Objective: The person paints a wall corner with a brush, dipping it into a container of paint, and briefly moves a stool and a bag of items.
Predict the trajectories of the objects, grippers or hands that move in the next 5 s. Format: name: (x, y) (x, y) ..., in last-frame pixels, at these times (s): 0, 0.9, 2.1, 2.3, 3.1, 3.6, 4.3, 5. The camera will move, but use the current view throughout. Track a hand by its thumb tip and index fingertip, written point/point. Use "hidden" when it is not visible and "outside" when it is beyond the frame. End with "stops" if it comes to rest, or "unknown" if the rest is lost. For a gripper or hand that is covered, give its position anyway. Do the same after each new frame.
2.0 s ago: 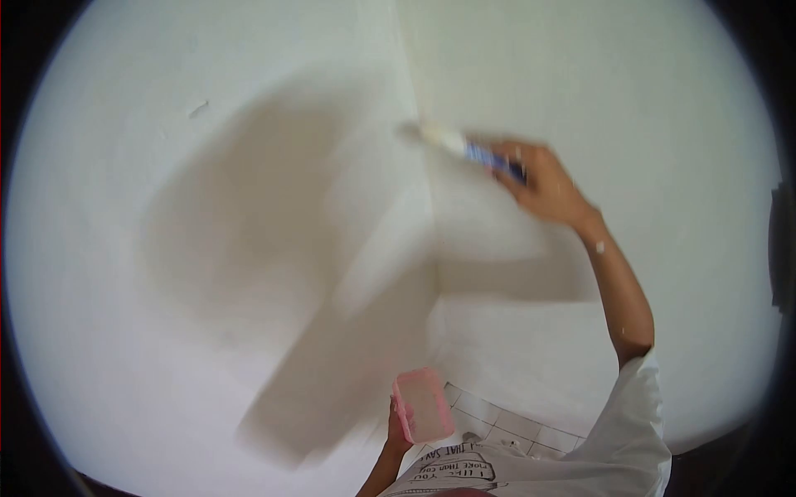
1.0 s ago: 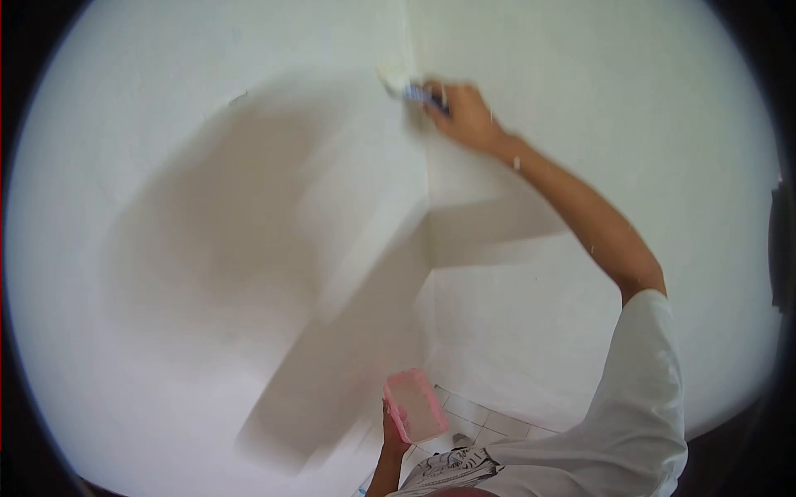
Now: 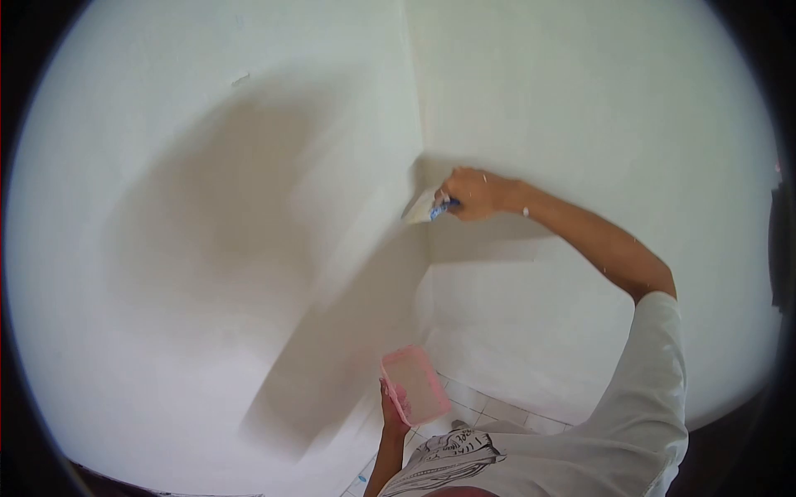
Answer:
paintbrush with blue handle: (433, 210) (425, 129) outside (433, 122) (430, 128) hidden hidden (405, 66)
pink plastic paint container: (414, 386) (416, 387) (413, 385) (414, 380) (421, 378) (427, 378) (428, 373) (419, 377)
left hand: (380, 379)/(402, 368) (380, 384)/(401, 371) (379, 381)/(400, 368) (381, 378)/(402, 364) (387, 375)/(408, 363) (392, 373)/(414, 361) (394, 371)/(414, 357) (383, 381)/(401, 365)
right hand: (453, 207)/(435, 202) (448, 125)/(434, 124) (436, 4)/outside (444, 133)/(437, 115) (440, 137)/(435, 126) outside outside (422, 60)/(411, 54)

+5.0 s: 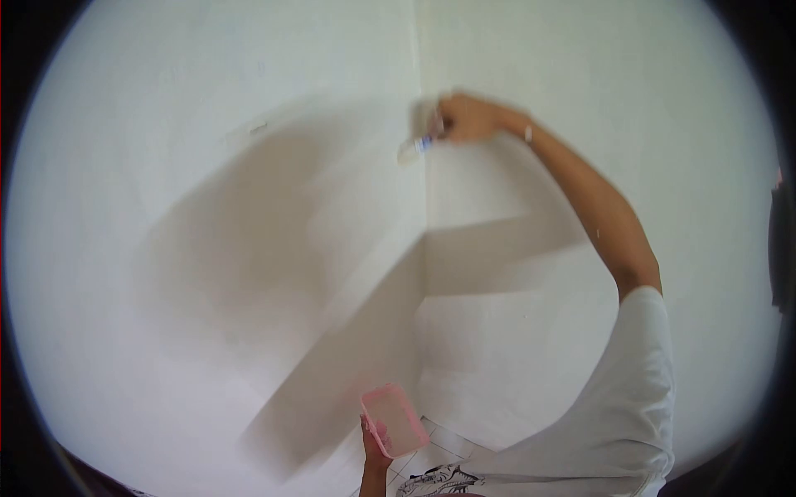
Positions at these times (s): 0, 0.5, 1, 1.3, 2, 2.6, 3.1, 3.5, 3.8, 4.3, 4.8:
paintbrush with blue handle: (423, 143) (424, 64) (461, 86) (446, 78) (439, 45) (443, 140) (443, 217) (432, 167) (420, 121) outside (434, 231)
right hand: (438, 140)/(430, 131) (430, 72)/(432, 61) (482, 101)/(472, 75) (460, 90)/(466, 85) (458, 57)/(456, 49) outside (469, 226)/(465, 221) outside (437, 137)/(420, 119) outside (449, 216)/(438, 206)

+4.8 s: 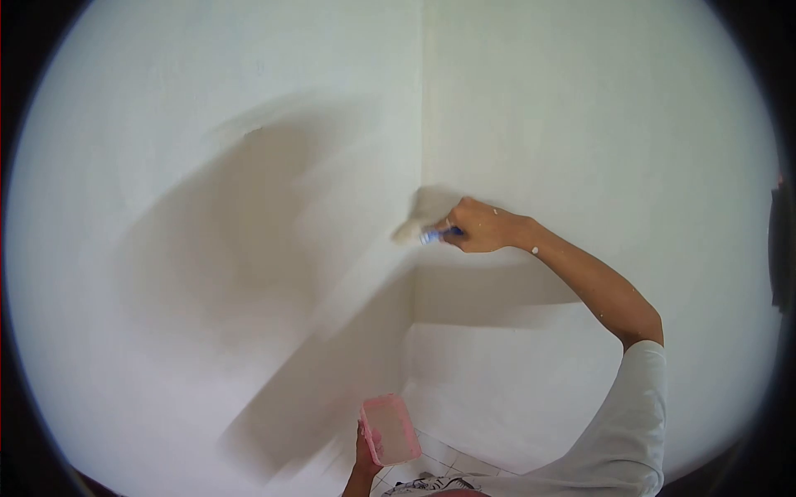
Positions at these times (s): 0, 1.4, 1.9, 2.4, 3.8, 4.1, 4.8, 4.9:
paintbrush with blue handle: (428, 235) outside (448, 207) hidden (441, 178) (445, 164) (454, 132) (451, 177)
pink plastic paint container: (389, 430) hidden (401, 441) hidden (414, 415) (409, 423) (418, 409) (415, 421)
right hand: (443, 219)/(431, 210) outside (473, 202)/(465, 198) unknown

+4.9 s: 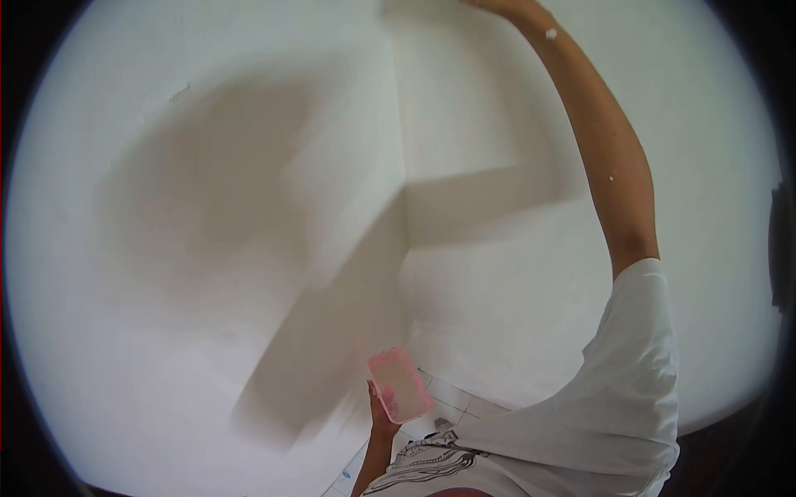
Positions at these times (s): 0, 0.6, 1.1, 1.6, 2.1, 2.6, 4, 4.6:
paintbrush with blue handle: (403, 80) (408, 312) (386, 163) (401, 307) (404, 310) (421, 300) (388, 306) (420, 380)
pink plastic paint container: (399, 385) (382, 398) (379, 397) (381, 398) (381, 395) (383, 391) (368, 404) (381, 408)
left hand: (368, 380)/(390, 369) (353, 390)/(374, 379) (351, 390)/(375, 380) (350, 389)/(373, 380) (354, 387)/(371, 377) (356, 384)/(373, 374) (343, 405)/(358, 393) (348, 403)/(372, 392)
right hand: outside (417, 319)/(409, 306) (411, 178)/(400, 161) (419, 312)/(405, 307) (409, 320)/(404, 311) (423, 310)/(424, 310) (394, 314)/(395, 326) (428, 388)/(428, 386)

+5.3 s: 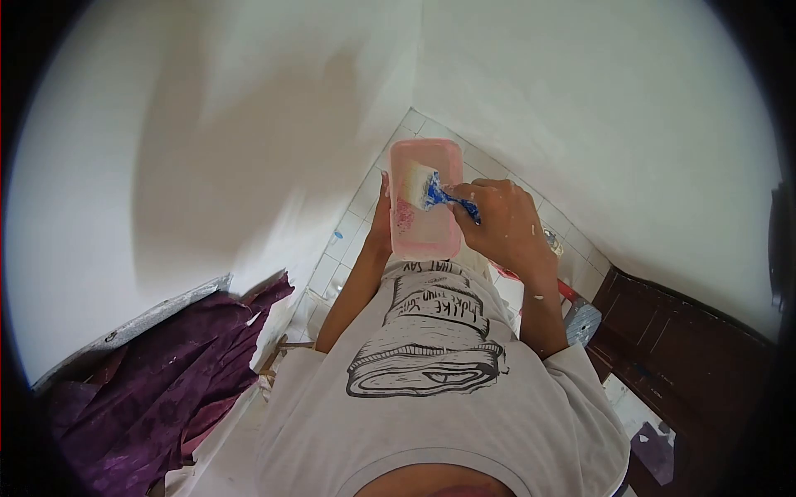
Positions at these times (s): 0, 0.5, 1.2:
paintbrush with blue handle: (434, 191) (418, 210) (422, 213)
left hand: (383, 170)/(423, 164) (373, 190)/(415, 181) (379, 181)/(420, 176)
right hand: (459, 206)/(454, 193) (445, 222)/(439, 214) (447, 222)/(442, 216)

